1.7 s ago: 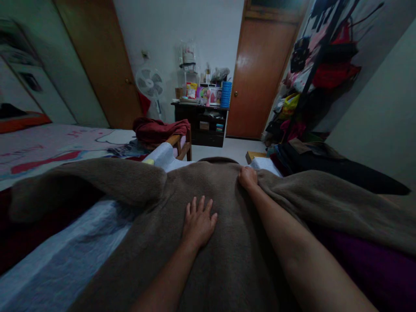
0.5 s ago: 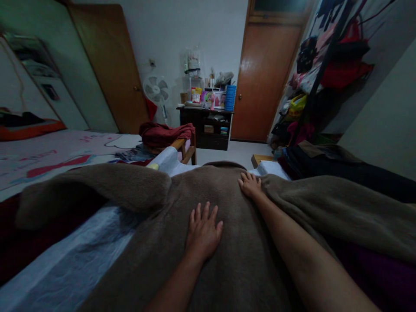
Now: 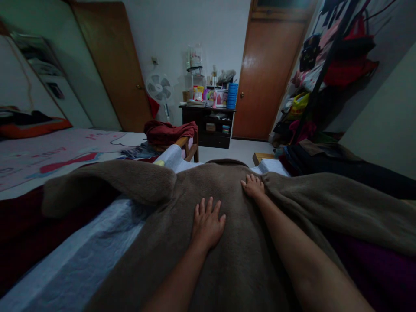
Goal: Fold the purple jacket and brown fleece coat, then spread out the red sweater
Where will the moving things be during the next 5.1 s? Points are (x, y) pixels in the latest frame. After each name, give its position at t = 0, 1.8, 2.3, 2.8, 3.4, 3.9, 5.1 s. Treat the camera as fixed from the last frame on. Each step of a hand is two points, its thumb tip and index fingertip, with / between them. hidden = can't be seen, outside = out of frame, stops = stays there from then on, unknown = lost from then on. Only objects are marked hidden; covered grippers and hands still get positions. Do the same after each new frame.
brown fleece coat: (226, 224) (221, 219) (219, 219) (220, 218) (221, 217) (220, 220) (221, 232)
left hand: (224, 216)/(219, 202) (206, 174)/(198, 176) (197, 166)/(193, 167) unknown
right hand: (241, 181)/(246, 176) (221, 199)/(222, 184) (215, 208)/(215, 192) (217, 206)/(217, 196) (222, 199)/(218, 194) (225, 199)/(228, 190) (225, 206)/(230, 194)

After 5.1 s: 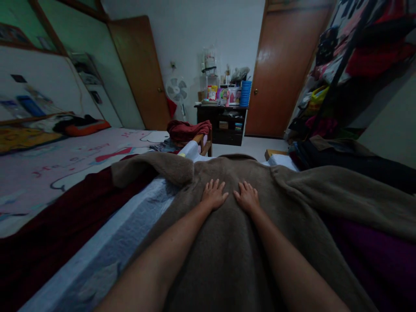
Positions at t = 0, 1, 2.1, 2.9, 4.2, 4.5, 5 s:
brown fleece coat: (231, 212) (238, 226) (239, 218) (240, 228) (242, 244) stops
left hand: (228, 193)/(224, 183) (185, 196)/(188, 192) (198, 193)/(199, 189) (228, 255)/(224, 230) outside outside outside
right hand: (235, 192)/(239, 183) (233, 267)/(236, 240) (236, 266)/(237, 240) (240, 263)/(240, 239) outside outside outside

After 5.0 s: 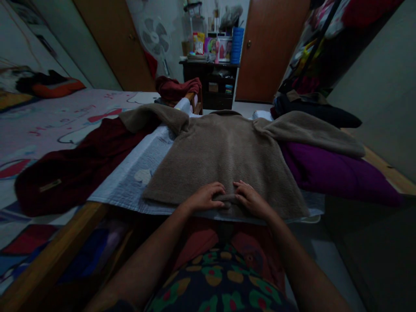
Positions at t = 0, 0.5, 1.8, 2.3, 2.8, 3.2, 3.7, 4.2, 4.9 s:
left hand: (224, 205)/(226, 198) (221, 195)/(224, 195) (221, 206)/(224, 197) (221, 207)/(224, 197) (222, 207)/(225, 197) (221, 206)/(224, 197) (221, 206)/(224, 197) stops

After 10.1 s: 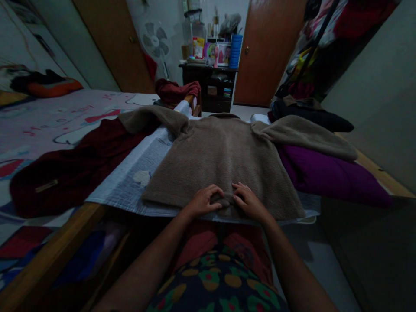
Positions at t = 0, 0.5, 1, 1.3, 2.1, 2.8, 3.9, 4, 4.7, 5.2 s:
left hand: (221, 206)/(223, 198) (220, 207)/(223, 198) (220, 208)/(223, 199) (217, 206)/(224, 199) (221, 213)/(223, 205) (219, 211)/(225, 208) (237, 205)/(239, 189) (237, 205)/(239, 189) (234, 184)/(232, 171) (239, 191)/(234, 174)
right hand: (234, 198)/(233, 199) (234, 197)/(233, 199) (234, 198)/(233, 199) (240, 206)/(234, 199) (237, 202)/(236, 202) (241, 203)/(235, 201) (294, 198)/(293, 197) (291, 197)/(292, 198) (280, 162)/(279, 161) (252, 164)/(248, 156)

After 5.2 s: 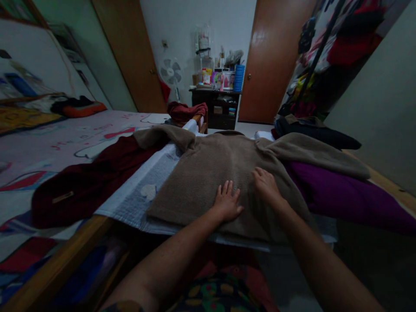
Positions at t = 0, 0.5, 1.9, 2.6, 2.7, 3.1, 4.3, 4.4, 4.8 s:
left hand: (244, 209)/(240, 190) (185, 179)/(184, 173) (170, 185)/(172, 174) (167, 188)/(173, 181) (167, 188)/(172, 180) (168, 183)/(168, 188) (191, 183)/(193, 175) (199, 185)/(198, 176) (211, 190)/(212, 180)
right hand: (258, 180)/(253, 172) (239, 189)/(240, 181) (239, 189)/(241, 181) (225, 195)/(228, 182) (225, 195)/(227, 182) (271, 172)/(279, 168) (274, 165)/(277, 162) (274, 164)/(277, 162) (266, 166)/(264, 162)

